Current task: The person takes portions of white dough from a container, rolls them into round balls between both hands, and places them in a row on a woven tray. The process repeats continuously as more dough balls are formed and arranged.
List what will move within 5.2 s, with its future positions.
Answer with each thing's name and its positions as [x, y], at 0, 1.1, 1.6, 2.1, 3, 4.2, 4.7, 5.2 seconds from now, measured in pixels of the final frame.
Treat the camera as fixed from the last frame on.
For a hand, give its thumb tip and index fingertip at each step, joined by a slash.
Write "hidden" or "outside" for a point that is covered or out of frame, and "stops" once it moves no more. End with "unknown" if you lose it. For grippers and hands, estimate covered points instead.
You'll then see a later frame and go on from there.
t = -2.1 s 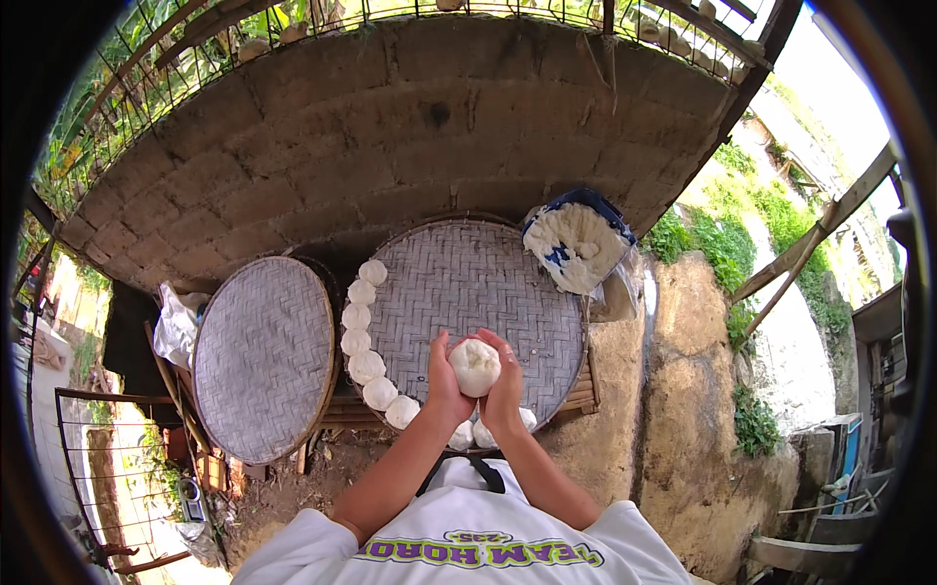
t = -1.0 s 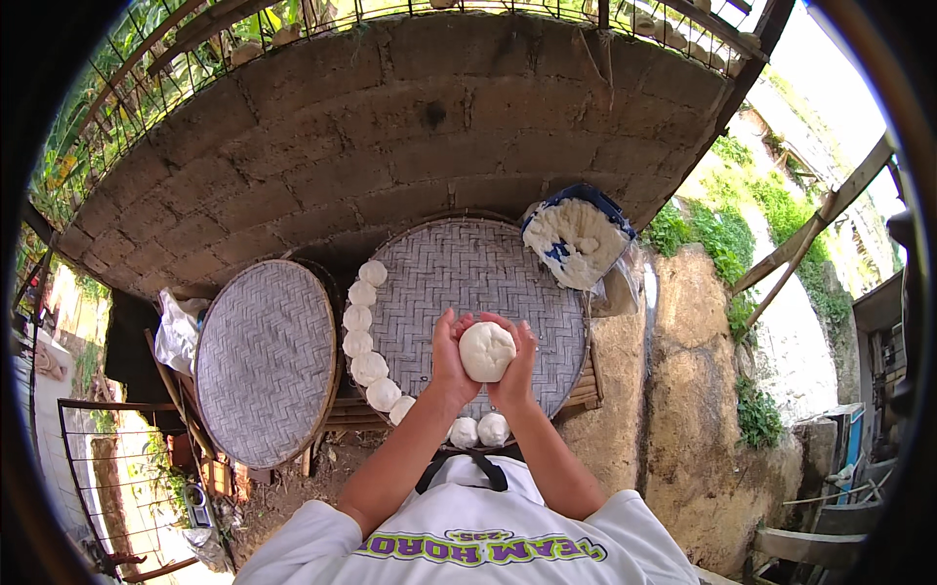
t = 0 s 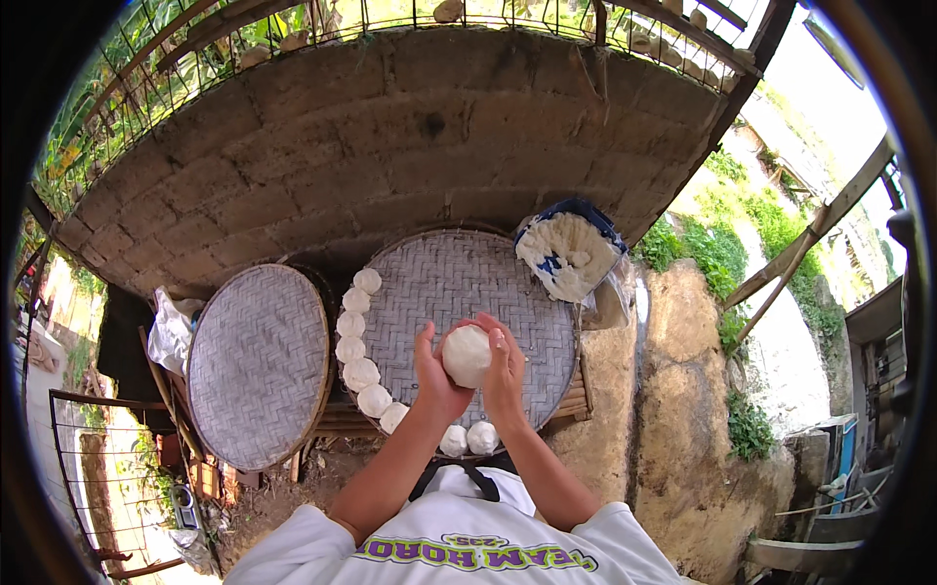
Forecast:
white dough ball: [467, 355] [478, 375] [479, 368] [481, 360] [472, 367] [481, 356] [467, 365] [458, 374]
right hand: [498, 338]/[478, 322] [506, 359]/[479, 335] [519, 349]/[481, 332] [513, 341]/[481, 331] [513, 341]/[481, 335] [514, 340]/[484, 329] [510, 347]/[484, 331] [488, 358]/[477, 330]

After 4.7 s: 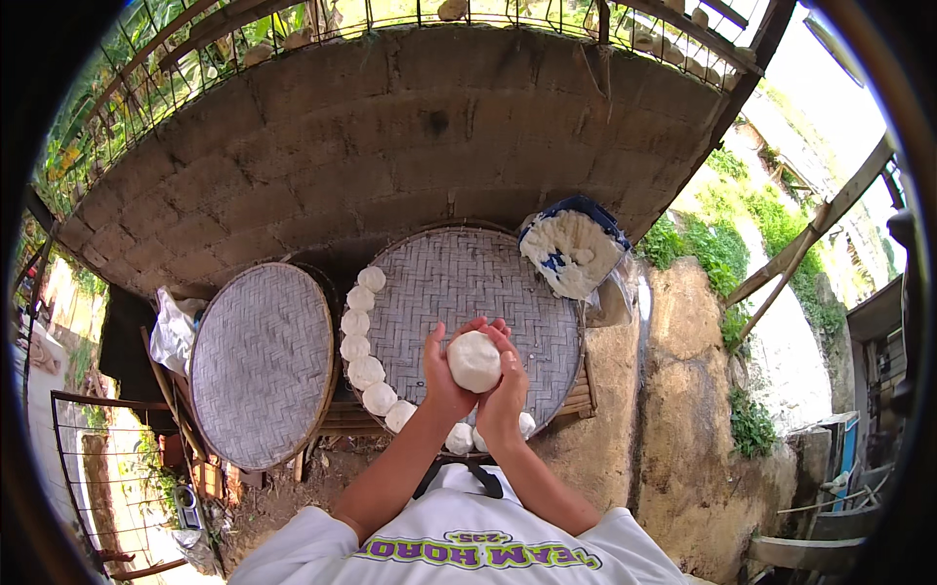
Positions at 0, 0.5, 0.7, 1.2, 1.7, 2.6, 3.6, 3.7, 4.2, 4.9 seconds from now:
left hand: [437, 319]/[480, 315] [443, 317]/[489, 319] [438, 314]/[479, 314] [441, 314]/[477, 313] [437, 310]/[482, 313] [437, 315]/[477, 315] [436, 321]/[482, 330] [424, 327]/[473, 330] [415, 323]/[458, 324] [439, 317]/[477, 329]
right hand: [517, 343]/[491, 328] [496, 354]/[484, 326] [521, 335]/[489, 320] [508, 341]/[491, 319] [497, 339]/[484, 316] [511, 349]/[484, 322] [509, 337]/[469, 327] [519, 340]/[480, 327] [510, 337]/[472, 328] [493, 351]/[475, 329]

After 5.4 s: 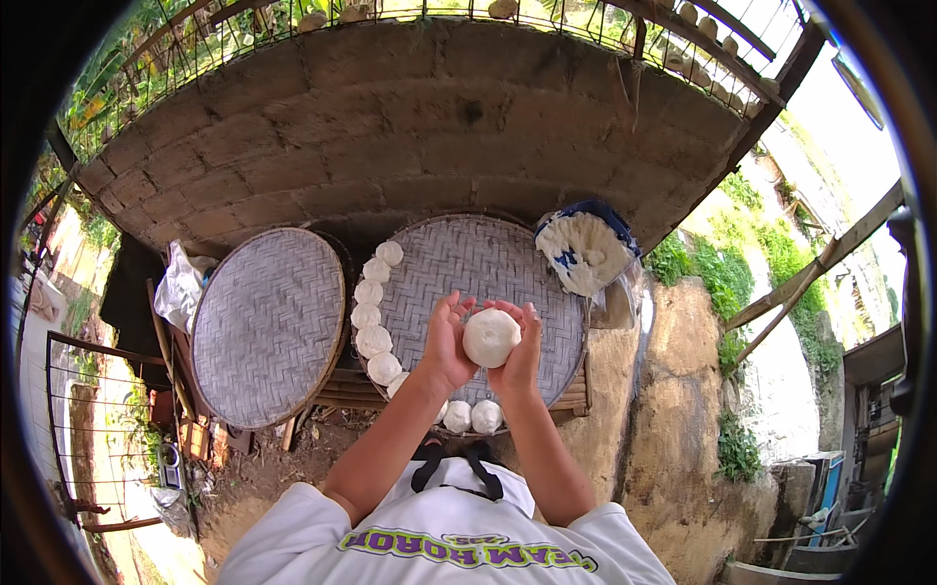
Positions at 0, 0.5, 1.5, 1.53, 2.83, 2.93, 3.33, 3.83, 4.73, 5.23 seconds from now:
white dough ball: [490, 338] [519, 387] [468, 372] [462, 366] [406, 235] [406, 235] [407, 236] [408, 244] [400, 243] [403, 236]
left hand: [444, 297]/[479, 305] [525, 382]/[525, 337] [425, 323]/[463, 318] [422, 321]/[461, 318] [417, 222]/[421, 238] [417, 222]/[422, 236] [424, 232]/[420, 241] [425, 248]/[421, 249] [398, 248]/[400, 245] [395, 243]/[397, 242]
right hand: [528, 316]/[494, 311] [541, 348]/[493, 332] [480, 351]/[468, 338] [473, 351]/[462, 337] [419, 223]/[415, 233] [418, 223]/[416, 234] [424, 228]/[417, 237] [426, 227]/[419, 245] [402, 244]/[409, 240] [406, 242]/[417, 235]

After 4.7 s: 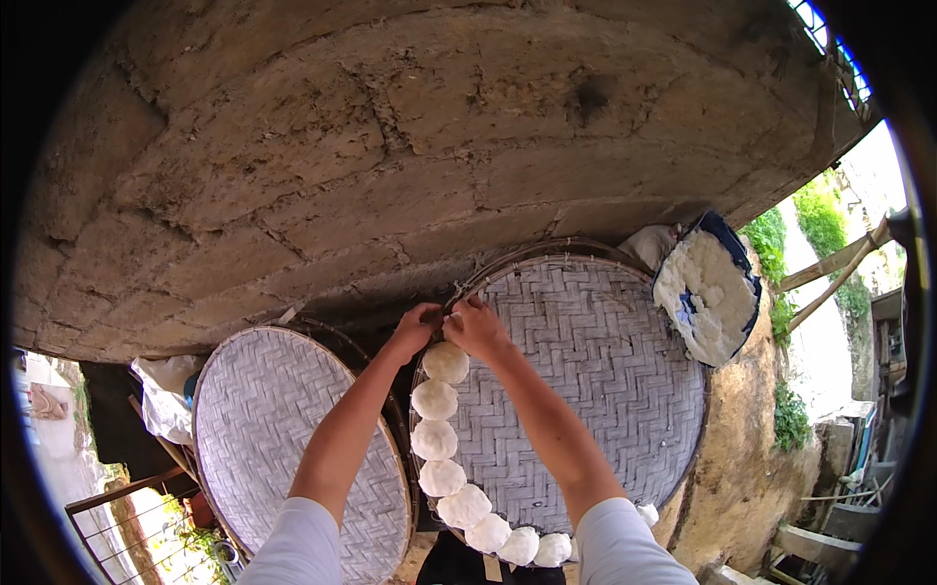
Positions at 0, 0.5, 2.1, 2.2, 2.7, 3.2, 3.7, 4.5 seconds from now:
white dough ball: [449, 326] [458, 325] [477, 329] stops
white dough ball: hidden hidden hidden hidden hidden [670, 271] [692, 267] [679, 280]
left hand: [442, 319]/[441, 308] [434, 312]/[435, 305] [559, 495]/[556, 490] [564, 490]/[561, 485] [582, 471]/[581, 466] [591, 452]/[591, 445] [647, 369]/[646, 366] [682, 264]/[675, 266]
right hand: [450, 320]/[457, 307] [459, 322]/[469, 300] [675, 276]/[687, 260] [673, 276]/[687, 259] [662, 261]/[671, 238] [665, 280]/[669, 263] [685, 267]/[683, 259] [694, 266]/[687, 264]

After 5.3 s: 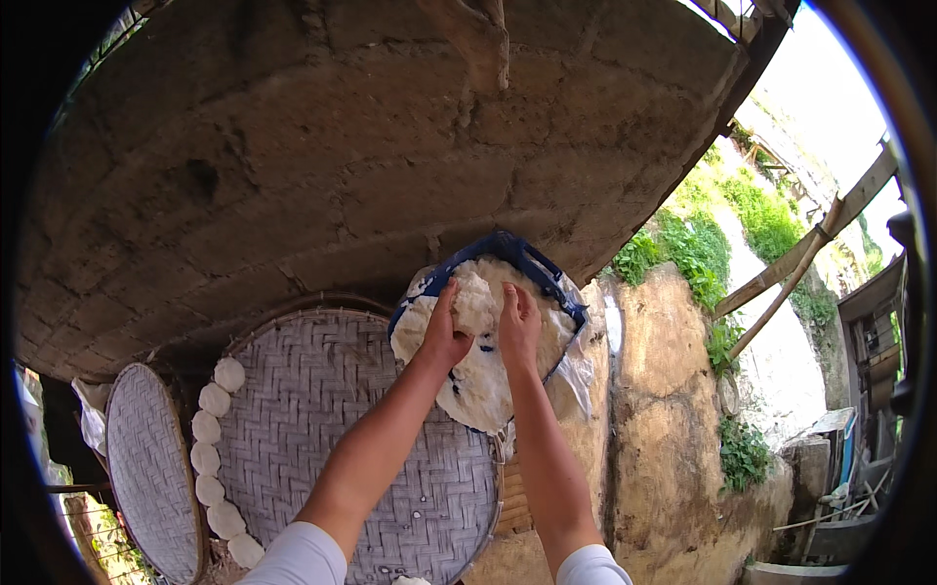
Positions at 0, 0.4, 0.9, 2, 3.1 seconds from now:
white dough ball: [471, 304] [474, 318] [463, 322] [477, 327] [471, 344]
left hand: [455, 284]/[469, 282] [456, 297]/[475, 301] [442, 300]/[460, 297] [457, 302]/[481, 304] [458, 299]/[486, 306]
right hand: [505, 292]/[501, 285] [477, 305]/[485, 292] [481, 326]/[490, 308] [513, 306]/[503, 298] [504, 325]/[492, 312]

